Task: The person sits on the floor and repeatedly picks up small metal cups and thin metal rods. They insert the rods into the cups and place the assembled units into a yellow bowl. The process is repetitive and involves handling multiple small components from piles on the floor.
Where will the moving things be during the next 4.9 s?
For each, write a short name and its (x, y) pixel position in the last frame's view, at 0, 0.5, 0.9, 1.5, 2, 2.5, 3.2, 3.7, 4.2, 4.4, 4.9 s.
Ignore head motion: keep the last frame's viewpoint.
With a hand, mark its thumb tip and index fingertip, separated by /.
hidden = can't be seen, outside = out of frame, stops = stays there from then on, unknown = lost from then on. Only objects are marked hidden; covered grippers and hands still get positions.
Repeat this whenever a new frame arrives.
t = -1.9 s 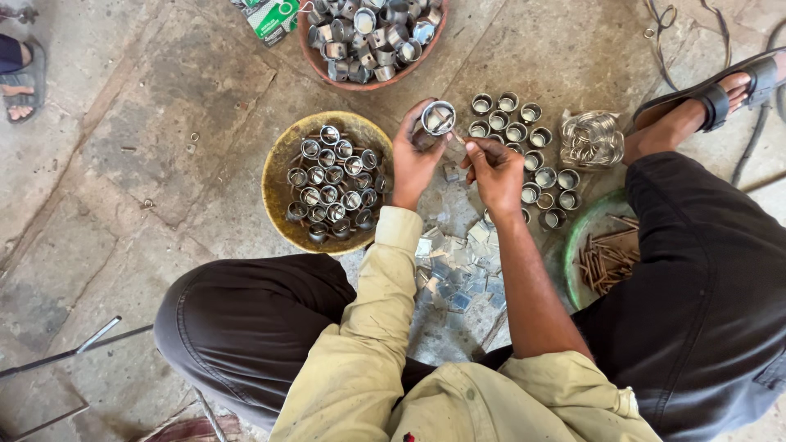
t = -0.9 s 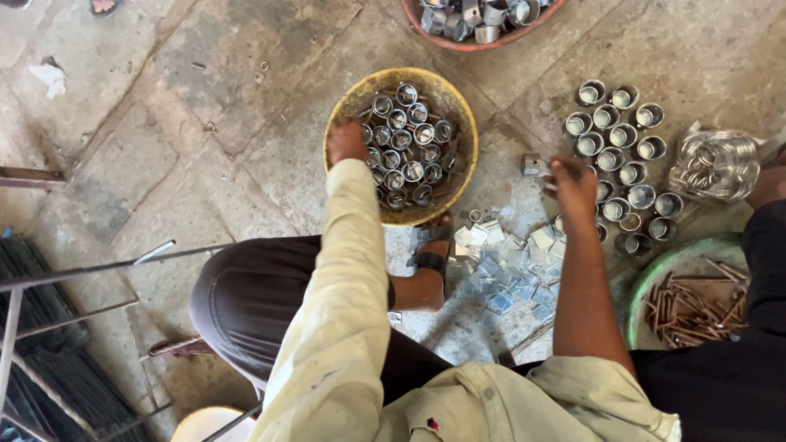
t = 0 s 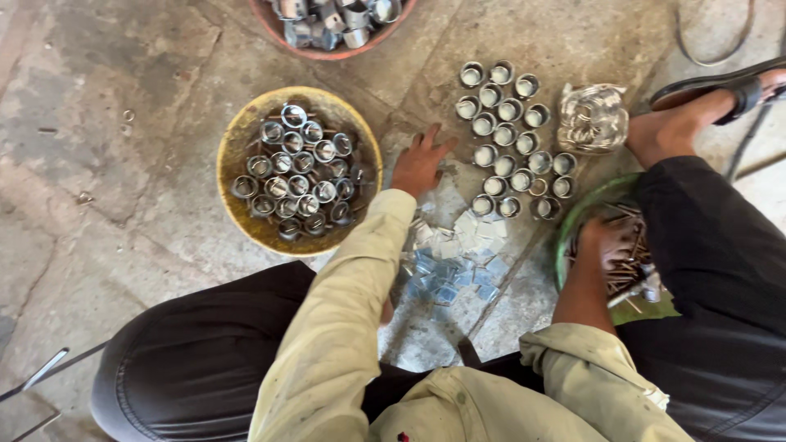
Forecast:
small metal cup: (427, 165) (420, 166) (385, 148) (398, 160) (402, 154) (395, 154) (413, 149) (386, 151) stops
thin metal rod: hidden hidden hidden hidden hidden (449, 166) (433, 163) (422, 162) (418, 161) stops
left hand: (431, 179)/(450, 145) (431, 174)/(421, 164) (403, 155)/(372, 132) (411, 169)/(393, 136) (410, 161)/(402, 129) (414, 170)/(395, 120) (409, 167)/(414, 137) (407, 163)/(377, 120) stops
right hand: (599, 209)/(634, 224) (585, 213)/(611, 240) (581, 217)/(603, 237) (579, 230)/(595, 235) (536, 168)/(543, 165) (493, 167)/(496, 171) (447, 179)/(448, 188) (442, 180)/(443, 168) (439, 178)/(440, 167) (442, 176)/(440, 164) (440, 172)/(433, 178)

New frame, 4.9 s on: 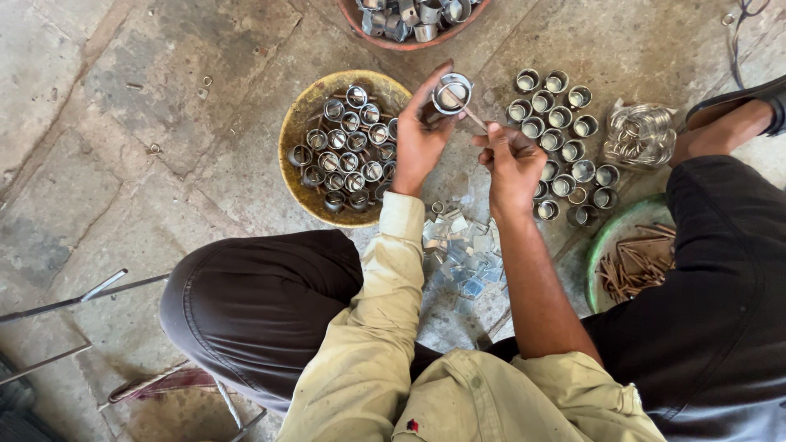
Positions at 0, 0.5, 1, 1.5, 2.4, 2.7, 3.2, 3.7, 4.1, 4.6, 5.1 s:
small metal cup: (451, 93) (448, 151) (369, 175) (306, 193) stops
thin metal rod: (470, 113) (460, 168) hidden hidden hidden hidden hidden hidden hidden hidden hidden
small metal cup: (519, 201) (519, 201) (519, 201) (519, 201) (492, 145) (495, 116) (471, 104) (479, 96) (491, 91) (519, 102) (524, 88)
left hand: (461, 115)/(450, 65) (448, 160)/(445, 132) (312, 194)/(305, 189) (427, 153)/(431, 137) (492, 156)/(475, 133) (502, 117)/(485, 89) (494, 110)/(462, 81) (500, 106)/(456, 76) (505, 110)/(484, 62) (501, 119)/(515, 74) (511, 109)/(517, 57)
right hand: (495, 127)/(487, 134) (458, 167)/(461, 169) (478, 158)/(477, 155) (656, 213)/(685, 218) (630, 179)/(641, 176) (550, 141)/(549, 132) (562, 136)/(557, 127) (556, 136)/(548, 132) (561, 133)/(560, 128) (527, 144)/(517, 135) (533, 143)/(530, 128)

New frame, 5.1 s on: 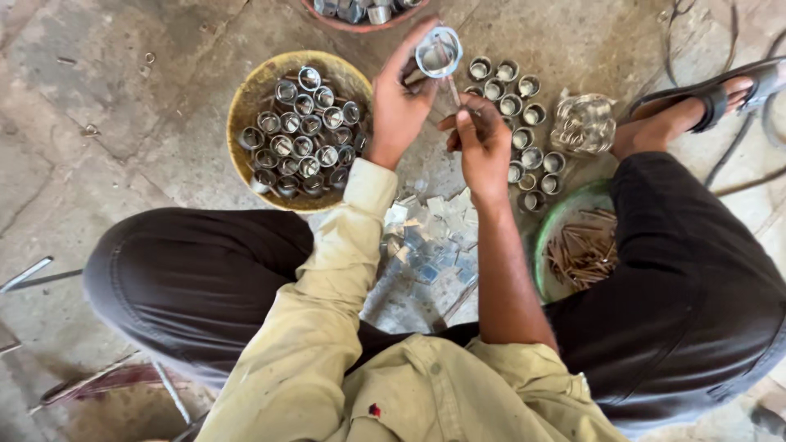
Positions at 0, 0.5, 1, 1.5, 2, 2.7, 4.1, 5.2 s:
small metal cup: (437, 53) (433, 64) (442, 70) (399, 111) (371, 93) (334, 69) stops
small metal cup: (479, 139) (479, 139) (479, 139) (479, 139) (479, 139) (479, 139) (479, 139) (445, 123)
left hand: (437, 80)/(433, 25) (435, 87)/(427, 35) (447, 97)/(444, 44) (411, 122)/(401, 108) (327, 83)/(322, 52) (466, 130)/(484, 110) (434, 174)/(439, 152) (450, 134)/(436, 110)
right hand: (461, 113)/(458, 99) (464, 113)/(457, 101) (464, 104)/(452, 108) (439, 144)/(442, 141) (490, 135)/(490, 133) (578, 185)/(590, 196) (570, 119)/(580, 117) (473, 116)/(472, 118)

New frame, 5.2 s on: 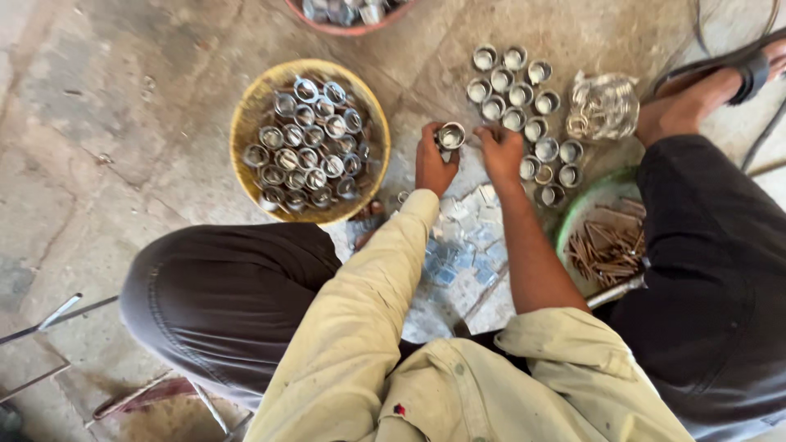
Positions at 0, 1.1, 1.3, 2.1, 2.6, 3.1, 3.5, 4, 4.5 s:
small metal cup: (450, 136) (421, 109) (432, 103) (436, 106) (415, 88) (406, 89) (400, 88) stops
thin metal rod: hidden (464, 117) (463, 118) (459, 118) (438, 105) (431, 104) (424, 101) stops
left hand: (457, 150)/(442, 126) (441, 110)/(423, 83) (448, 109)/(429, 79) (431, 122)/(434, 86) (407, 117)/(410, 83) (401, 111)/(403, 80) (407, 107)/(392, 69) stops
right hand: (481, 130)/(480, 132) (457, 121)/(459, 119) (471, 109)/(471, 111) (457, 124)/(459, 119) (446, 121)/(443, 115) (437, 115)/(435, 108) (434, 115)/(431, 108) stops

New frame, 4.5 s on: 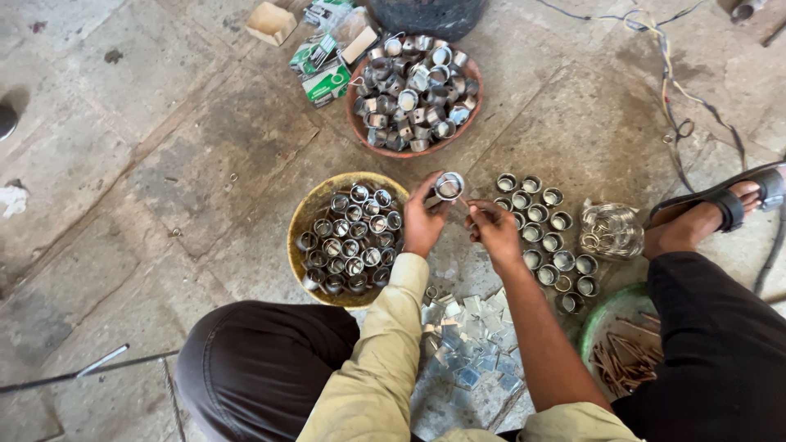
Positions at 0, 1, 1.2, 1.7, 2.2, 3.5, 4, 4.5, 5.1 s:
small metal cup: (448, 187) (382, 246) (374, 253) (389, 258) (407, 264) stops
small metal cup: (519, 276) (519, 276) (519, 276) (519, 276) (519, 276) (505, 228) (467, 192) (454, 181) (484, 178)
left hand: (452, 202)/(442, 172) (385, 269)/(366, 266) (406, 270)/(386, 269) (408, 264)/(365, 240) (508, 290)/(520, 281) (509, 244)/(501, 222) (474, 205)/(460, 183) (462, 195)/(445, 171) (463, 197)/(476, 177)
right hand: (472, 209)/(467, 206) (479, 239)/(476, 238) (481, 238)/(478, 238) (595, 247)/(600, 244) (622, 310)/(635, 315) (592, 242)/(596, 238) (524, 208)/(518, 210) (514, 199)/(509, 207) (492, 206)/(490, 205)

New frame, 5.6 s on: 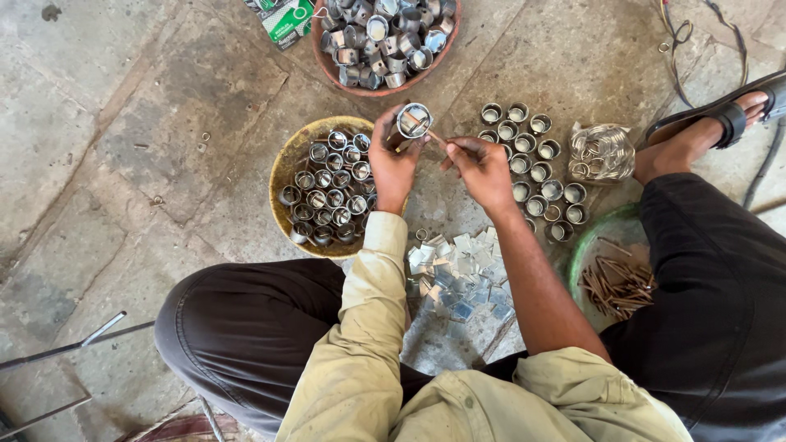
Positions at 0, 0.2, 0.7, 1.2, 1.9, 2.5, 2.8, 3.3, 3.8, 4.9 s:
small metal cup: (414, 120) (413, 122) (425, 172) (384, 205) (337, 243) stops
thin metal rod: (431, 134) (430, 135) (442, 183) hidden hidden hidden hidden hidden hidden hidden
small metal cup: (521, 232) (521, 232) (521, 232) (521, 232) (521, 232) (529, 234) (506, 222) (434, 135) (408, 126) (410, 122)
thin metal rod: hidden hidden hidden hidden hidden hidden hidden (459, 142) (437, 142) (432, 140)
left hand: (426, 140)/(403, 106) (426, 141)/(403, 109) (437, 177)/(420, 157) (343, 240)/(330, 238) (470, 213)/(475, 190) (520, 244)/(535, 223) (504, 231)/(512, 223) (440, 153)/(423, 122) (428, 142)/(400, 112) (419, 140)/(401, 101)
right hand: (450, 149)/(445, 146) (448, 149)/(442, 146) (447, 178)/(448, 185) (455, 186)/(453, 184) (637, 217)/(647, 219) (616, 227)/(633, 230) (578, 171)/(601, 170) (471, 155)/(470, 146) (450, 150)/(447, 146) (443, 159)/(442, 147)

